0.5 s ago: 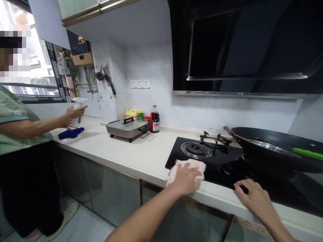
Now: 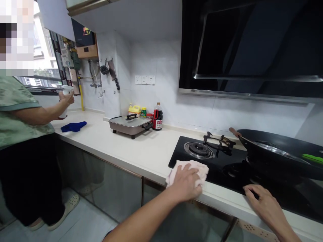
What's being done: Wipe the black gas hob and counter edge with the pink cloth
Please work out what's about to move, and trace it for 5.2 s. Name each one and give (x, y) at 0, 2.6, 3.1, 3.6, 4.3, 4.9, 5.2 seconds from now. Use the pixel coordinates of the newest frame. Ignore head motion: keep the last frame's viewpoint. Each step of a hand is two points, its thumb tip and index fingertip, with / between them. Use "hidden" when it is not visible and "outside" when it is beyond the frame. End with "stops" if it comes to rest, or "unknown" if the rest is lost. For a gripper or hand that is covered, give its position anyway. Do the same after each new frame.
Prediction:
pink cloth: (188, 175) (138, 155) (162, 155) (176, 144) (179, 159) (217, 158) (217, 157)
left hand: (201, 188)/(201, 181) (149, 154)/(148, 147) (167, 154)/(169, 151) (183, 141)/(183, 139) (190, 163)/(192, 159) (231, 160)/(232, 158) (232, 157)/(232, 159)

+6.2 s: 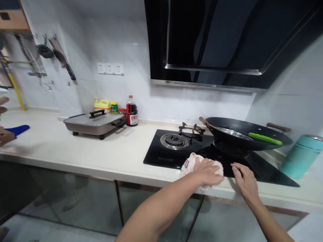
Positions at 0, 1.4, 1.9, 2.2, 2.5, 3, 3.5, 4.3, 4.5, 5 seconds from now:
pink cloth: (202, 169) (246, 172) (238, 164) (236, 170) (235, 176) (186, 162) (151, 158) (225, 174) (233, 176) (153, 169)
left hand: (223, 179)/(221, 169) (132, 160)/(131, 165) (131, 160)/(127, 168) (126, 168)/(126, 173) (126, 175)/(128, 172) stops
right hand: (232, 168)/(229, 166) (241, 163)/(246, 163) (227, 157)/(226, 153) unknown

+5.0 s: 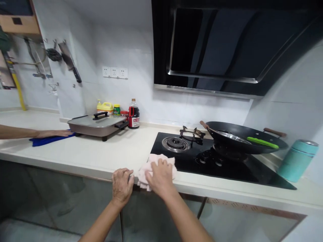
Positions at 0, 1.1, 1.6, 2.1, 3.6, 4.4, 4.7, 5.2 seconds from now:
pink cloth: (157, 171) (234, 162) (221, 157) (212, 153) (203, 149) (208, 150) (215, 153) (226, 157)
right hand: (149, 171)/(153, 168) (229, 151)/(231, 157) (221, 154)/(218, 152) (210, 151)/(208, 148) (202, 152)/(203, 146) (211, 155)/(207, 148) (209, 151)/(215, 151) (221, 152)/(225, 158)

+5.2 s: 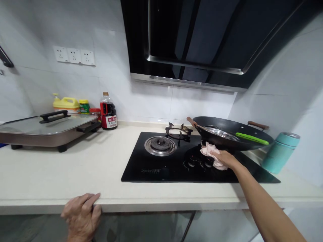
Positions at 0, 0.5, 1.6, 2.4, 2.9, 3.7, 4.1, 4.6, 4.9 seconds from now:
pink cloth: (214, 156) (221, 175) (185, 148) (148, 173) (226, 177) (149, 185) (215, 183) (161, 182) (135, 192)
left hand: (97, 201)/(98, 196) (97, 202)/(100, 195) (98, 203)/(101, 197) (98, 189)/(96, 194) (102, 174)/(100, 178) (105, 171)/(102, 175) (104, 175)/(102, 177) (105, 175)/(103, 177) (121, 176)/(125, 168)
right hand: (210, 151)/(213, 156) (213, 168)/(217, 171) (183, 150)/(185, 147) (145, 185)/(148, 175) (227, 183)/(227, 179) (141, 199)/(148, 193) (218, 183)/(218, 176) (154, 189)/(159, 182) (129, 201)/(134, 184)

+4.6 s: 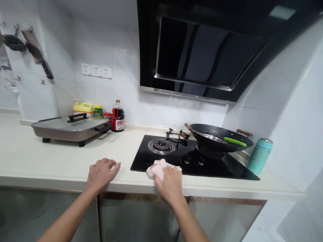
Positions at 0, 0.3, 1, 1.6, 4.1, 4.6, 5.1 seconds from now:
pink cloth: (163, 171) (142, 176) (177, 187) (146, 185) (85, 169) (121, 151) (121, 165)
left hand: (119, 164)/(116, 166) (133, 162)/(135, 158) (197, 211)/(193, 183) (156, 205)/(156, 179) (106, 165)/(97, 158) (132, 147)/(129, 144) (133, 164)/(132, 158)
right hand: (156, 176)/(161, 172) (138, 181)/(141, 171) (198, 169)/(197, 174) (199, 173)/(199, 174) unknown

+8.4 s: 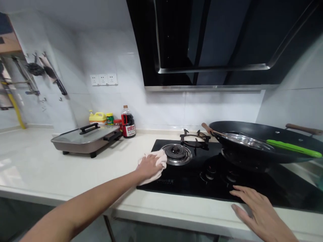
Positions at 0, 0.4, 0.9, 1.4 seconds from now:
pink cloth: (153, 166) (176, 174) (197, 160) (188, 176)
left hand: (162, 164)/(162, 159) (189, 178)/(191, 169) (210, 162)/(208, 156) (203, 181)/(202, 171)
right hand: (234, 206)/(230, 195) (233, 205)/(230, 194) (237, 200)/(233, 192) (236, 199)/(232, 190)

